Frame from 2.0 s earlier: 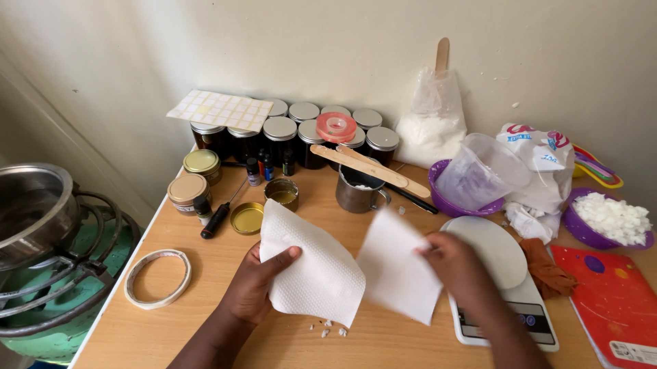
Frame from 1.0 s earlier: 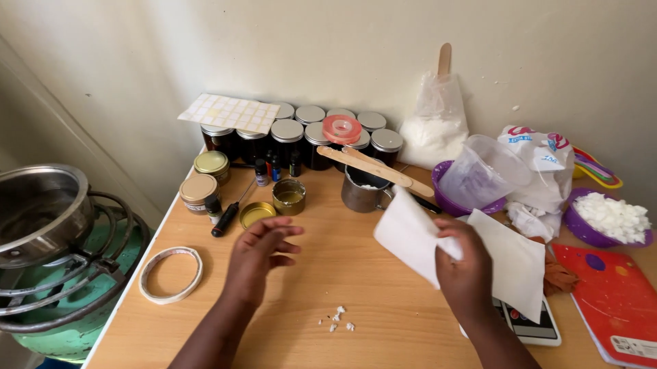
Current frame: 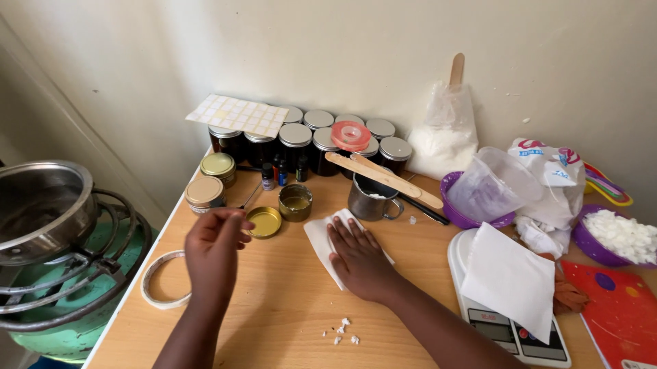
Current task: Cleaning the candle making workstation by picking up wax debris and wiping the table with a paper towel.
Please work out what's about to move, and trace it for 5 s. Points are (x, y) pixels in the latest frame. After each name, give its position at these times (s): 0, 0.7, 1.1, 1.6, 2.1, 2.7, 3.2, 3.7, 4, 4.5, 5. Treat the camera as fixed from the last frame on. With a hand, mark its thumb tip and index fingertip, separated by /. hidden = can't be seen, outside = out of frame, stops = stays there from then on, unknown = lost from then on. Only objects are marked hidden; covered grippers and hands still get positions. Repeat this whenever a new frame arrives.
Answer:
white paper towel: (337, 246) (324, 211) (318, 220) (360, 261) (316, 258) (284, 266) (376, 289) (256, 289) (268, 325) (354, 347) (358, 348)
open gold tin: (296, 202) (295, 186) (293, 179) (326, 198) stops
gold tin lid: (264, 221) (264, 221) (264, 221) (264, 221) (279, 211) (281, 202) (293, 214) stops
left hand: (241, 216)/(246, 214) (306, 197)/(281, 164) (312, 193)/(279, 162) (335, 219)/(311, 170) (273, 231)/(278, 184) (291, 217)/(273, 182) (301, 218)/(288, 188) (249, 214)/(248, 206) (234, 207)/(237, 208) (261, 220)/(264, 227) (267, 226)/(268, 232)
right hand: (333, 255)/(330, 227) (310, 215)/(314, 195) (312, 229)/(306, 206) (361, 275)/(348, 245) (314, 271)/(307, 238) (290, 278)/(266, 260) (381, 293)/(357, 272) (255, 288)/(231, 281) (265, 320)/(255, 326) (362, 330)/(337, 343) (370, 367)/(347, 358)

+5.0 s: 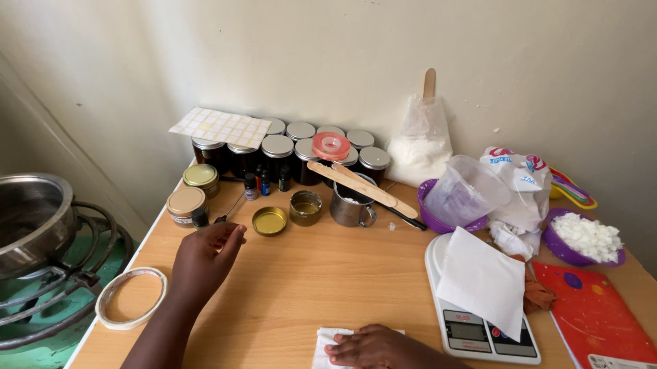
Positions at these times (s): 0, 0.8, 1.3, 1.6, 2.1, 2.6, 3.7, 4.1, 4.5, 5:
white paper towel: (339, 350) (347, 362) (342, 354) (338, 347) (368, 316) (369, 340) (354, 313) (345, 312) (356, 320) (370, 323)
left hand: (244, 228)/(246, 235) (337, 346)/(341, 329) (324, 337)/(343, 327) (323, 305)/(336, 304) (343, 278)/(339, 273) (371, 313)/(361, 305) (364, 297)/(351, 310) (357, 294)/(328, 303) (363, 303)/(370, 299) (379, 339)/(385, 314)
right hand: (350, 367)/(327, 360) (357, 351)/(335, 354) (348, 357)/(335, 349) (349, 350)/(336, 348) (361, 317)/(353, 306) (366, 319)/(354, 309) (368, 299)/(374, 288) (363, 307)/(360, 292) (369, 308)/(359, 282) (385, 308)/(379, 300)

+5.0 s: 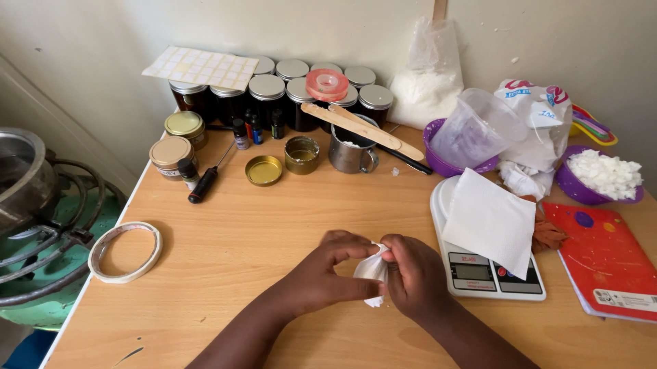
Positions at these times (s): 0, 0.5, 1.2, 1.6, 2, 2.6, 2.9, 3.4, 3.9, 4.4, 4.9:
white paper towel: (372, 272) (349, 243) (372, 235) (354, 238) (368, 245) (359, 236) (359, 242) (357, 246) (353, 248) (355, 247) (373, 258)
left hand: (381, 287)/(388, 262) (354, 242)/(357, 224) (356, 229)/(361, 224) (344, 221)/(360, 230) (364, 237)/(377, 242) (331, 218)/(342, 221) (335, 220)/(348, 224) (349, 228)/(362, 230) (352, 224)/(371, 241) (357, 229)/(379, 224) (358, 239)/(354, 236)
right hand: (388, 256)/(382, 248) (374, 262)/(367, 228) (379, 239)/(378, 225) (375, 238)/(376, 234) (374, 238)/(375, 240) (391, 230)/(389, 227) (385, 234)/(381, 231) (372, 246)/(369, 239) (363, 262)/(352, 250) (361, 257)/(354, 237) (371, 250)/(365, 245)

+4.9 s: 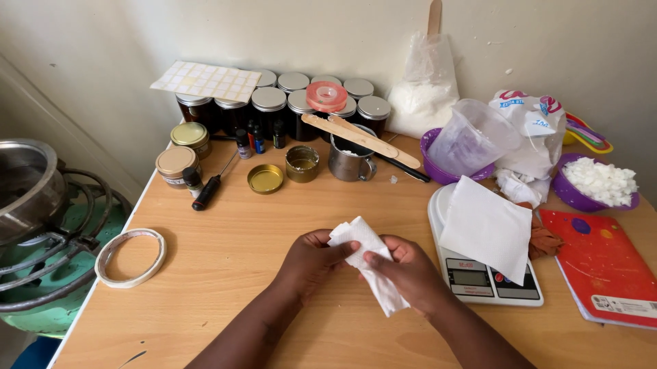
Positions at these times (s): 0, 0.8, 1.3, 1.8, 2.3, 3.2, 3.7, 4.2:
white paper towel: (370, 261) (341, 282) (412, 302) (412, 288) (405, 264) (367, 257) (387, 253) (349, 253)
left hand: (354, 242)/(351, 240) (301, 209)/(308, 213) (304, 213)/(311, 217) (306, 214)/(313, 219) (311, 217)/(319, 219) (364, 255)/(363, 245) (349, 234)/(353, 232) (353, 246)/(348, 246)
right hand: (368, 254)/(362, 249) (361, 295)/(327, 280) (415, 322)/(396, 321) (411, 298)/(403, 301) (411, 260)/(401, 259) (371, 249)/(366, 226) (391, 244)/(385, 229) (388, 262)/(387, 235)

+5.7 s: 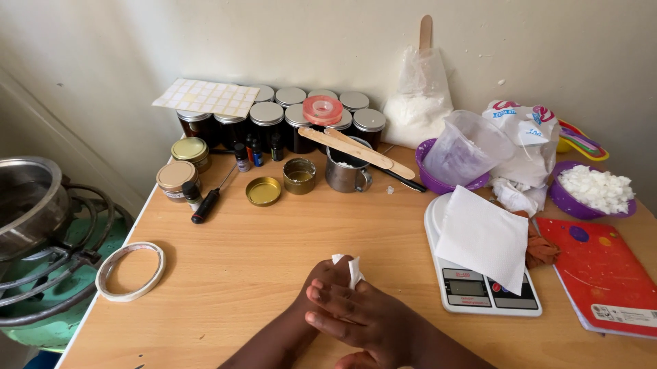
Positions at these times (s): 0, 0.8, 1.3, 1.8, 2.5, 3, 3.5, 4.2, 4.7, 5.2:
white paper towel: (351, 270) (360, 277) (495, 316) (338, 256) (376, 246) (390, 232) (398, 203) stops
left hand: (349, 271)/(351, 280) (359, 259)/(363, 255) (334, 239)/(342, 250) (349, 252)/(354, 241) (343, 279)/(370, 242) (317, 229)/(332, 243) (329, 234)/(325, 282) (315, 228)/(323, 278) (320, 228)/(324, 276) (321, 229)/(326, 275)
right hand: (339, 365)/(310, 315) (361, 284)/(354, 273) (482, 300)/(475, 313) (345, 254)/(347, 253) (380, 242)/(373, 238) (392, 226)/(400, 228) (400, 226)/(408, 210) (380, 239)/(373, 236) stops

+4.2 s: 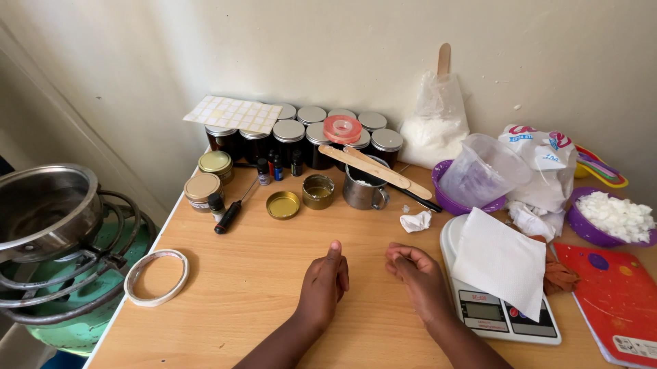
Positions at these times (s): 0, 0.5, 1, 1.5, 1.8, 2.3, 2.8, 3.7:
left hand: (336, 242)/(342, 292) (340, 242)/(343, 289) (341, 243)/(344, 289) (343, 244)/(348, 290) (344, 244)/(347, 289) (345, 243)/(348, 290) (344, 244)/(347, 287) (344, 251)/(355, 256)

